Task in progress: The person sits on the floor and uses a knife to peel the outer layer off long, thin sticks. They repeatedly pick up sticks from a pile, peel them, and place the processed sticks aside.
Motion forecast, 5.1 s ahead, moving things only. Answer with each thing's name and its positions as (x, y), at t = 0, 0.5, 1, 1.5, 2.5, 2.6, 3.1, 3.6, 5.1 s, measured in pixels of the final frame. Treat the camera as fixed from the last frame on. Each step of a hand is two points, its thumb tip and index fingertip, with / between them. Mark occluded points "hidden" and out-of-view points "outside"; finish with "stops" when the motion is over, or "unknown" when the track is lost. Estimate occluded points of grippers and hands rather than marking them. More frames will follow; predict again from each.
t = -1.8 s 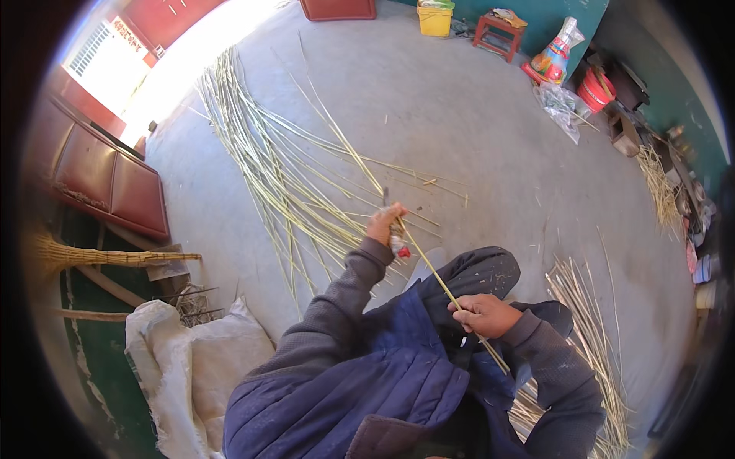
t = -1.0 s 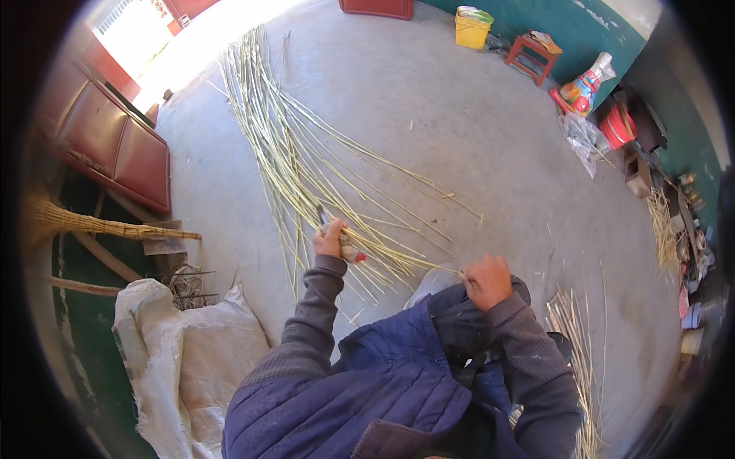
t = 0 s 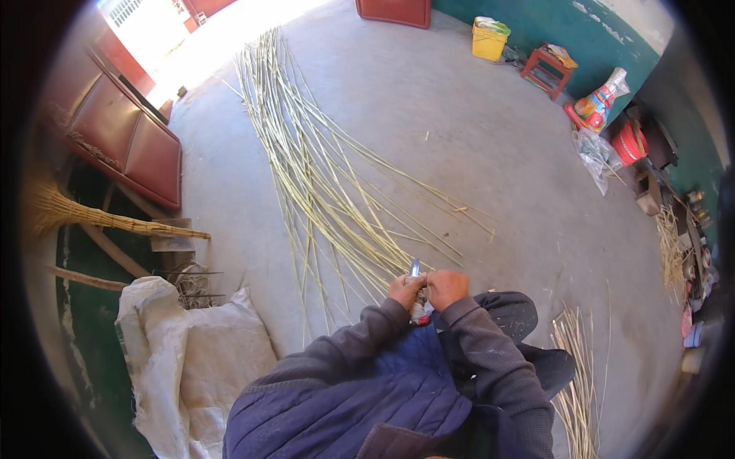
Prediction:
knife with cloth-wrapped handle: (418, 291) (373, 226) (324, 223) (331, 179) hidden hidden hidden hidden (383, 252)
thin pale green peeled strip: (339, 218) (338, 198) (312, 207) (328, 165) hidden hidden hidden hidden hidden
long tan unpeeled stick: hidden hidden hidden hidden (555, 399) (555, 399) (554, 401) (576, 413) (555, 404)
left hand: (424, 274)/(424, 280) (378, 224)/(376, 218) (324, 211)/(322, 214) (335, 186)/(330, 176) (372, 311)/(365, 307) (368, 306)/(361, 302) (366, 301)/(360, 296) (391, 281)/(384, 278) (385, 262)/(374, 258)
right hand: (429, 285)/(430, 286) (461, 275)/(469, 260) (567, 393)/(574, 393) (538, 429)/(536, 434) (519, 374)/(525, 374) (528, 367)/(538, 364) (525, 366)/(524, 367) (549, 385)/(553, 381) (522, 375)/(529, 370)

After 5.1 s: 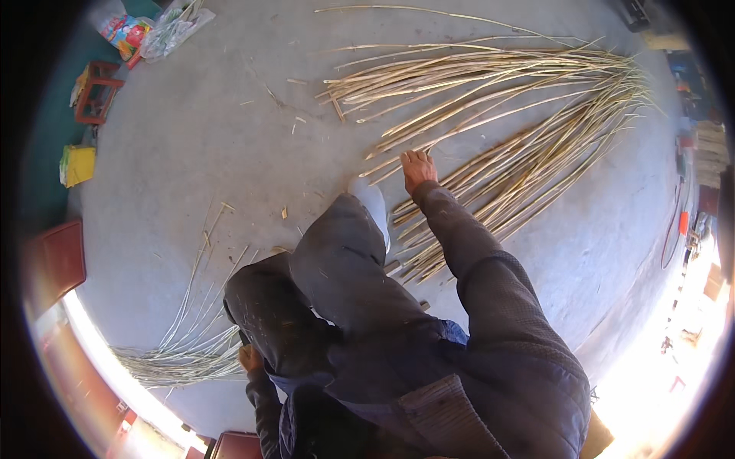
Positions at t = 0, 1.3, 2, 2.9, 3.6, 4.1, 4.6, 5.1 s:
knife with cloth-wrapped handle: (245, 343) (198, 351) (229, 421) (237, 442) (231, 417) (245, 408) (245, 415) (245, 417)
long tan unpeeled stick: (471, 127) (420, 381) outside outside outside (328, 449) (331, 455) (331, 458)
left hand: (253, 341)/(250, 350) (201, 352)/(210, 350) (235, 427)/(221, 410) outside/(208, 412) (286, 446)/(221, 396) (297, 431)/(235, 391) (305, 437)/(239, 402) (301, 440)/(239, 403)
right hand: (408, 170)/(402, 157) (299, 361)/(280, 351) (283, 439)/(263, 439) (281, 449)/(266, 445) (271, 437)/(248, 439) (295, 456)/outside outside outside

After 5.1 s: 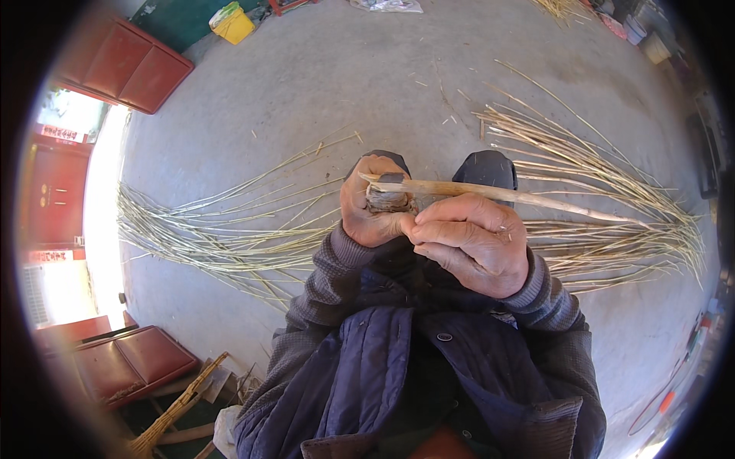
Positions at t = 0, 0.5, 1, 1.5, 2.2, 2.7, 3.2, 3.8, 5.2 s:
knife with cloth-wrapped handle: (388, 192) (393, 191) (393, 192) (398, 198) (404, 197) (406, 199) (408, 196) (412, 194) (418, 192)
long tan unpeeled stick: (523, 197) (526, 198) (526, 199) (527, 204) (529, 204) (529, 204) (531, 204) (538, 203) (545, 203)
left hand: (420, 249)/(396, 178) (426, 247)/(400, 178) (420, 255)/(402, 178) (426, 259)/(413, 183) (431, 224)/(417, 191) (436, 231)/(420, 186) (438, 237)/(424, 185) (435, 243)/(431, 183) (444, 239)/(434, 183)
right hand: (419, 248)/(424, 230) (423, 246)/(435, 235) (424, 256)/(426, 225) (420, 265)/(408, 241) (420, 264)/(412, 244) (421, 263)/(416, 250) (425, 256)/(423, 248) (427, 261)/(427, 248) (442, 252)/(447, 248)

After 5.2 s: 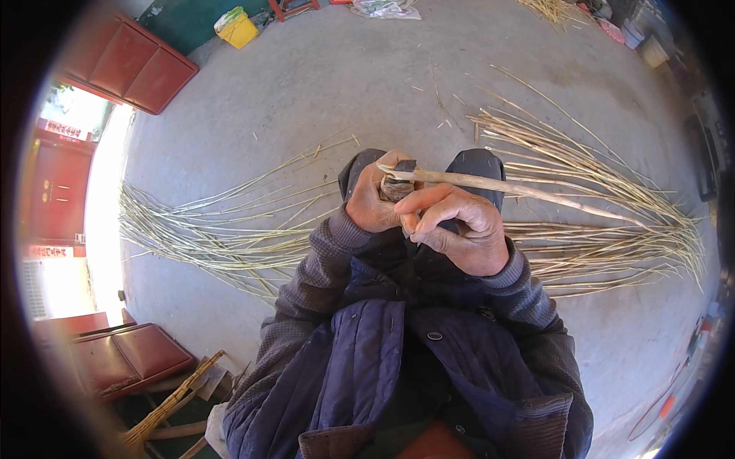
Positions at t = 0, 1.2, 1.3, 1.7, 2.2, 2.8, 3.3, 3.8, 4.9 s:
right hand: (418, 234)/(421, 230) (420, 241)/(415, 225) (420, 241)/(415, 224) (423, 230)/(420, 218) (423, 220)/(427, 205) (425, 210)/(437, 209) (442, 210)/(445, 207) (470, 201)/(446, 200) (432, 229)/(431, 216)

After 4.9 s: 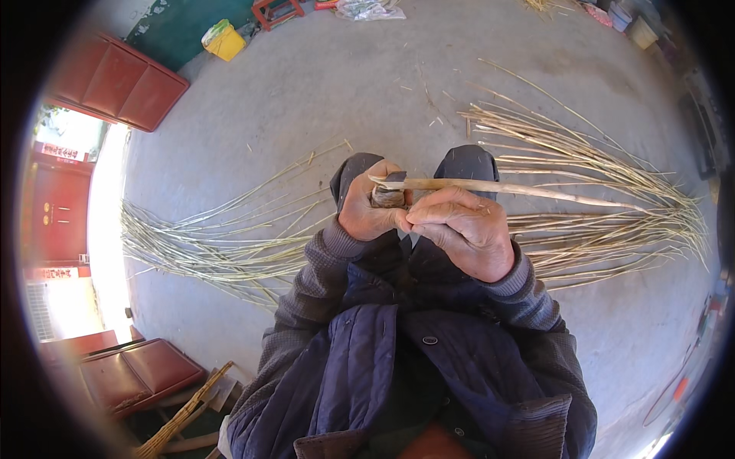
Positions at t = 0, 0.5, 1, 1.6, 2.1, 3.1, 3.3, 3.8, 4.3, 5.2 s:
right hand: (418, 231)/(416, 219) (414, 226)/(421, 216) (413, 220)/(423, 217) (428, 222)/(434, 216) (418, 227)/(424, 217) (424, 221)/(432, 221) (431, 223)/(439, 220) (415, 237)/(415, 214) (414, 238)/(420, 226) (416, 233)/(420, 219)

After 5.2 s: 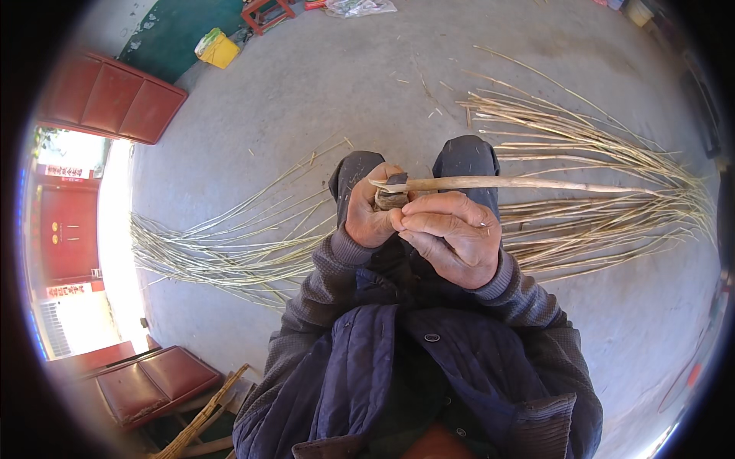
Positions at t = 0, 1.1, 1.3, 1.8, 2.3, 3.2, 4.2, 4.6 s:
left hand: (401, 227)/(407, 181) (406, 230)/(408, 191) (406, 233)/(409, 191) (408, 233)/(408, 190) (405, 235)/(408, 194) (422, 231)/(417, 201) (425, 226)/(413, 203) (419, 242)/(414, 200)
right hand: (406, 233)/(407, 219) (405, 237)/(413, 227) (407, 237)/(416, 229) (408, 239)/(418, 229) (413, 239)/(424, 231) (400, 260)/(398, 242) (412, 254)/(403, 243) (421, 249)/(410, 238)

